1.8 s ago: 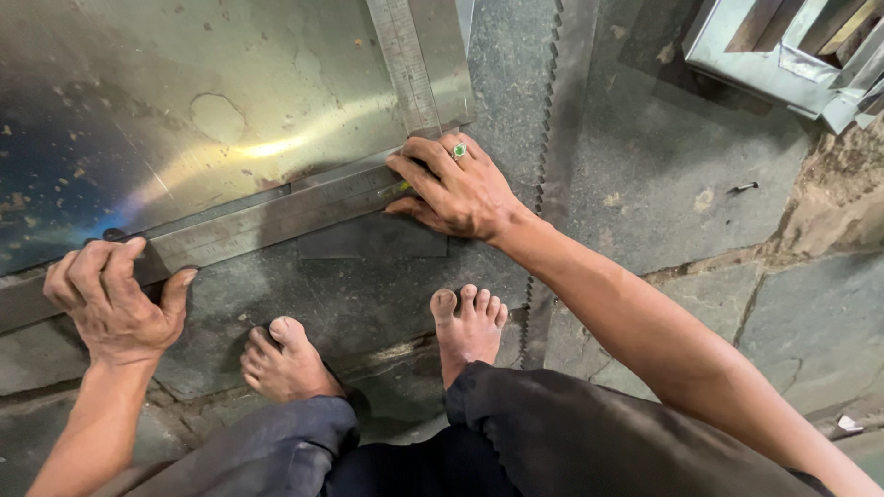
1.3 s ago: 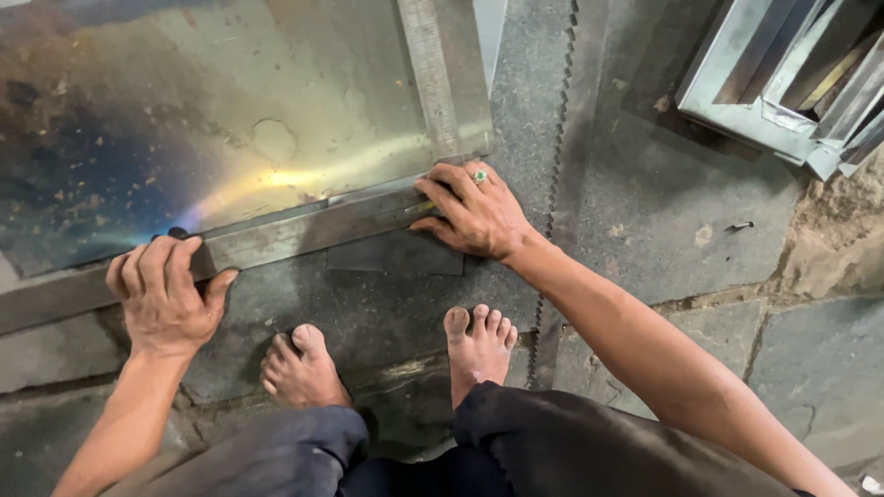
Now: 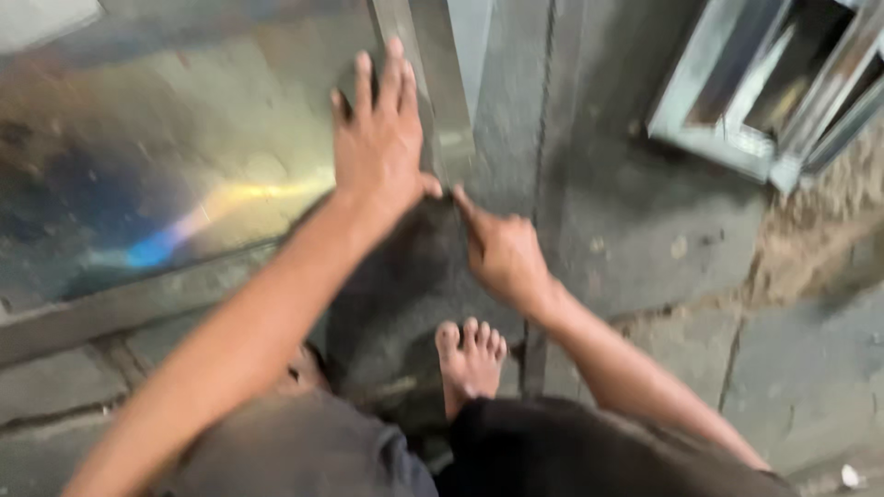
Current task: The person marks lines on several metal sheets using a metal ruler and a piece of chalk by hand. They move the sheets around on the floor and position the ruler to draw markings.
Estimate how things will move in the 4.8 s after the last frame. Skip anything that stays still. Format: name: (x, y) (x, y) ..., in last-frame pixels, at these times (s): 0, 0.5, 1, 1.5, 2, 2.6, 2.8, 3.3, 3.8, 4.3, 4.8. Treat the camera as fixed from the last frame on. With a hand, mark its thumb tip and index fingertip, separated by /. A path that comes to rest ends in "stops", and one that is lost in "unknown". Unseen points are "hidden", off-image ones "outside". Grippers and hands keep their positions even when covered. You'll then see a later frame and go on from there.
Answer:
L-shaped steel ruler: (207, 282) (275, 268) (296, 261) (284, 262) (285, 264) (229, 278) (230, 278) (247, 279) (287, 339) (287, 361) (309, 345)
dark iridescent metal sheet: (207, 145) (207, 145) (207, 145) (207, 145) (207, 145) (207, 145) (207, 145) (199, 148) (227, 124) (367, 105) (284, 67)
small piece of chalk: hidden hidden hidden hidden (440, 220) (423, 226) (417, 229) (403, 234) (432, 331) (434, 358) (449, 335)
left hand: (430, 195)/(397, 74) (242, 304)/(194, 275) (260, 294)/(212, 266) (263, 293)/(215, 267) (293, 290)/(250, 246) (441, 185)/(432, 74) (461, 201)/(428, 71) (298, 188)/(230, 47) (216, 224)/(140, 76) (291, 243)/(360, 125) (373, 195)/(248, 87)
right hand: (472, 218)/(452, 173) (411, 251)/(410, 211) (429, 243)/(431, 203) (429, 243)/(431, 200) (450, 237)/(450, 190) (456, 91)/(449, 24) (451, 67)/(441, 32) (452, 247)/(417, 209) (460, 367)/(441, 312) (453, 402)/(437, 340) (473, 372)/(468, 319)

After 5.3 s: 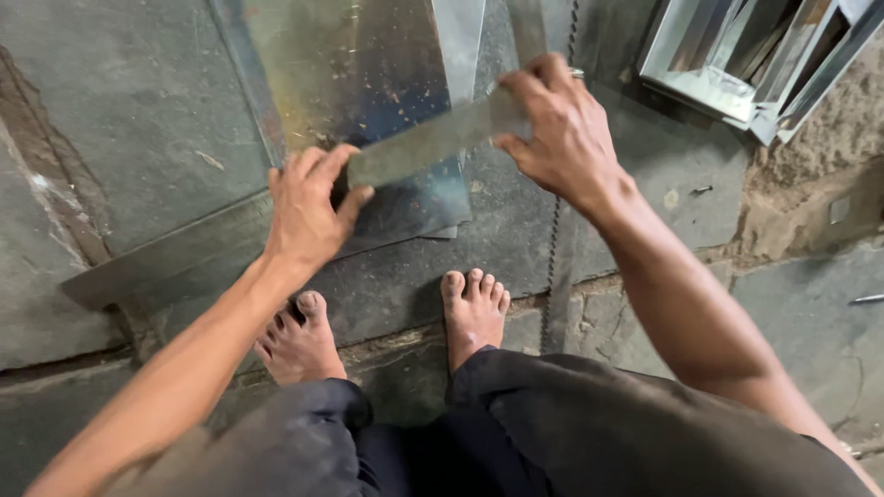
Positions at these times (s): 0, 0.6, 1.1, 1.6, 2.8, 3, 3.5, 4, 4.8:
L-shaped steel ruler: (362, 168) (354, 173) (361, 171) (363, 170) (358, 171) (358, 170) (356, 170) (271, 174) (302, 174)
small piece of chalk: (480, 235) (501, 200) (466, 205) (456, 176) (435, 180) (434, 179) (421, 158) (406, 133) (402, 118)
left hand: (372, 190)/(352, 150) (356, 196)/(351, 157) (357, 197)/(353, 158) (356, 195)/(360, 157) (360, 192)/(363, 149) (359, 191)/(364, 149) (360, 191)/(362, 148) (385, 159)/(371, 116) (295, 208)/(288, 171)
right hand: (506, 139)/(508, 87) (507, 209)/(508, 187) (469, 213)/(470, 196) (462, 190)/(462, 174) (442, 190)/(442, 177) (440, 190)/(441, 177) (439, 237)/(438, 233) (407, 179)/(424, 124) (394, 165)/(411, 112)

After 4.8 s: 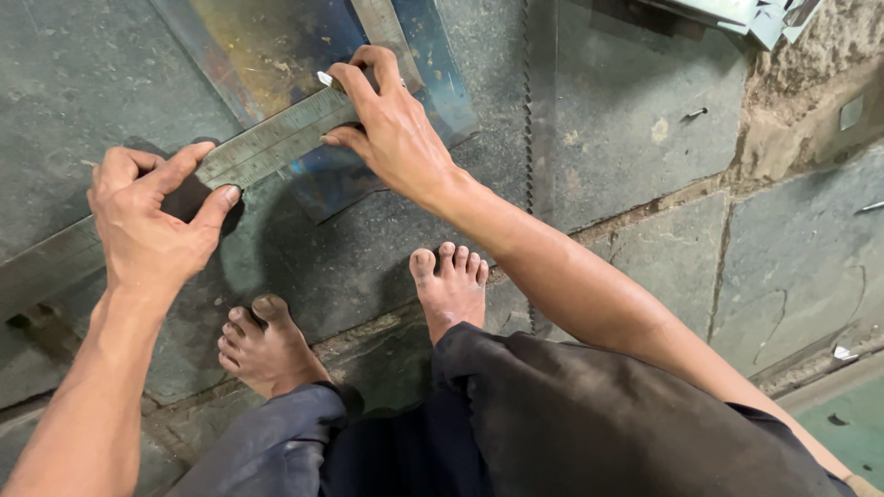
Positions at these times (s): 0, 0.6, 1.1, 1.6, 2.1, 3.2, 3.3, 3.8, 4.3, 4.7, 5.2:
L-shaped steel ruler: (221, 166) (113, 223) (120, 223) (115, 226) (118, 221) (114, 220) (116, 219) (116, 225) outside (35, 81) (16, 32)
dark iridescent metal sheet: (304, 41) (304, 41) (304, 41) (304, 41) (304, 41) (304, 41) (304, 41) (304, 41) outside (282, 65) (270, 30)
small piece of chalk: (326, 79) (365, 93) (356, 135) (341, 140) (327, 145) (313, 150) (314, 150) (387, 228) (338, 42) (373, 166) (389, 78)
left hand: (228, 202)/(206, 162) (248, 177)/(254, 107) (248, 177)/(255, 108) (245, 176)/(253, 102) (245, 174)/(256, 104) (241, 174)/(250, 103) (242, 175)/(251, 105) (245, 175)/(236, 103) outside outside outside
right hand: (329, 137)/(333, 69) (360, 122)/(348, 73) (361, 143)/(359, 125) (371, 187)/(369, 177) (343, 154)/(335, 137) (324, 162)/(313, 145) (327, 163)/(316, 146) (374, 257)/(377, 233) (345, 150)/(358, 4) (374, 204)/(381, 140) (385, 89)/(374, 51)

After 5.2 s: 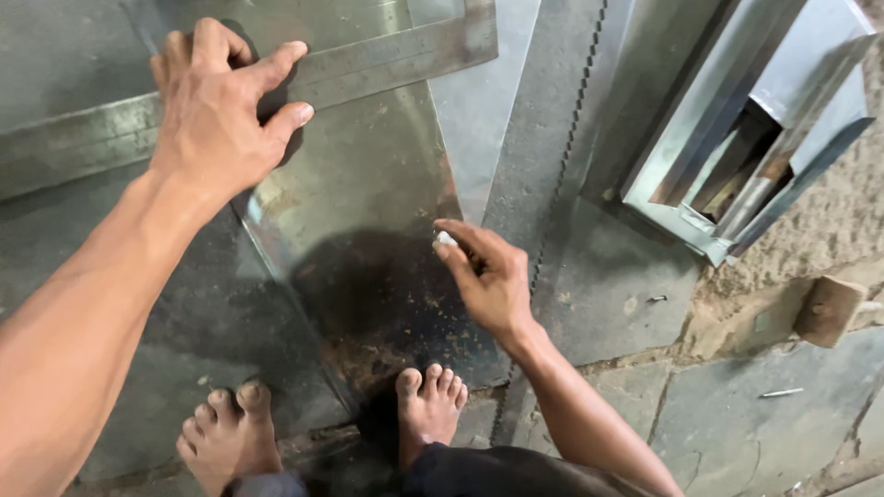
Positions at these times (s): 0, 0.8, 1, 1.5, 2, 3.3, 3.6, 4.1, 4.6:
L-shaped steel ruler: (145, 127) (144, 123) (142, 125) (135, 126) (131, 133) (150, 133) (115, 138) outside outside
small piece of chalk: (446, 240) (419, 92) (418, 90) (398, 151) (391, 96) (276, 77) (320, 98) (290, 127) (298, 126)
left hand: (301, 115)/(296, 62) (308, 120)/(300, 59) (308, 118)/(305, 53) (307, 119)/(304, 54) (303, 121)/(298, 60) (151, 179)/(141, 121) (172, 165)/(150, 110) (179, 158)/(162, 103) (180, 159)/(163, 106)
right hand: (440, 248)/(440, 217) (423, 105)/(427, 85) (427, 109)/(429, 93) (401, 148)/(405, 139) (389, 101)/(393, 88) (269, 127)/(283, 52) (320, 115)/(315, 60) (298, 140)/(293, 119) (305, 139)/(302, 123)

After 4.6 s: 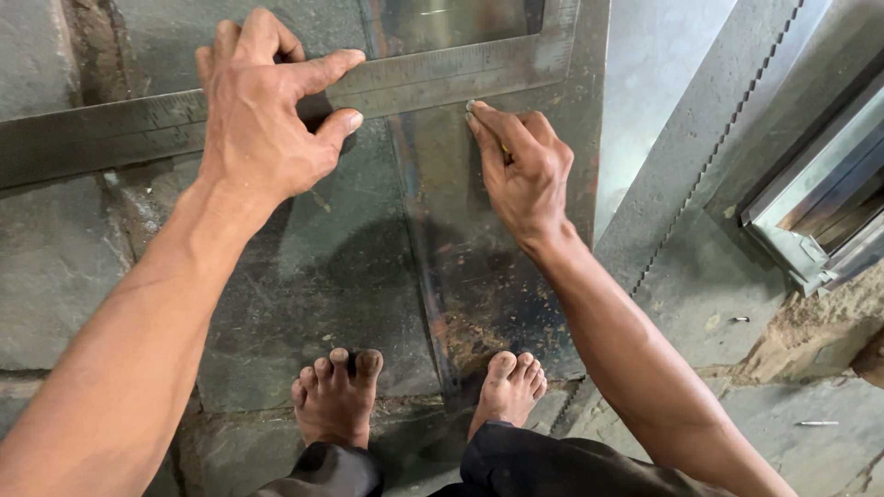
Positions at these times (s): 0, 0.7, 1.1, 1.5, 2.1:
L-shaped steel ruler: (191, 123) (190, 121) (183, 126) (187, 121) (164, 130)
dark iridescent metal sheet: (477, 138) (477, 138) (477, 138) (477, 138) (505, 163)
small piece of chalk: (472, 106) (441, 112) (435, 111) (428, 111) hidden
left hand: (351, 124)/(354, 69) (353, 121)/(357, 57) (355, 120)/(359, 58) (357, 121)/(356, 61) (340, 115)/(338, 55)
right hand: (476, 121)/(476, 104) (451, 130)/(454, 109) (427, 190)/(428, 179) (437, 133)/(438, 110) (442, 361)/(481, 278)

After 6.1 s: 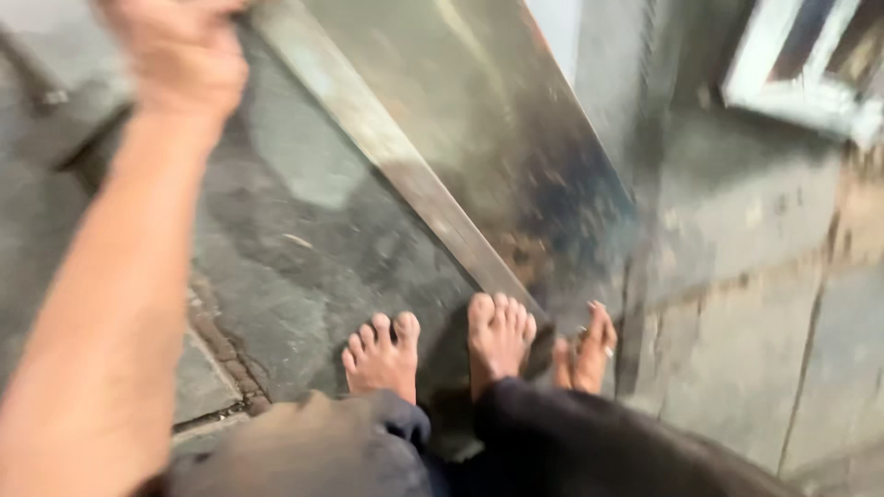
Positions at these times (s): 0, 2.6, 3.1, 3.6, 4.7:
L-shaped steel ruler: (366, 124) (383, 134) (400, 169) (379, 114) (410, 164)
left hand: (229, 21)/outside (208, 57)/(230, 59) (273, 196)/(294, 188) (220, 8)/outside (389, 280)/(377, 251)
right hand: (553, 331)/(582, 295) (538, 348)/(565, 319) (533, 350)/(562, 323) (560, 331)/(584, 301) (530, 299)/(511, 258)

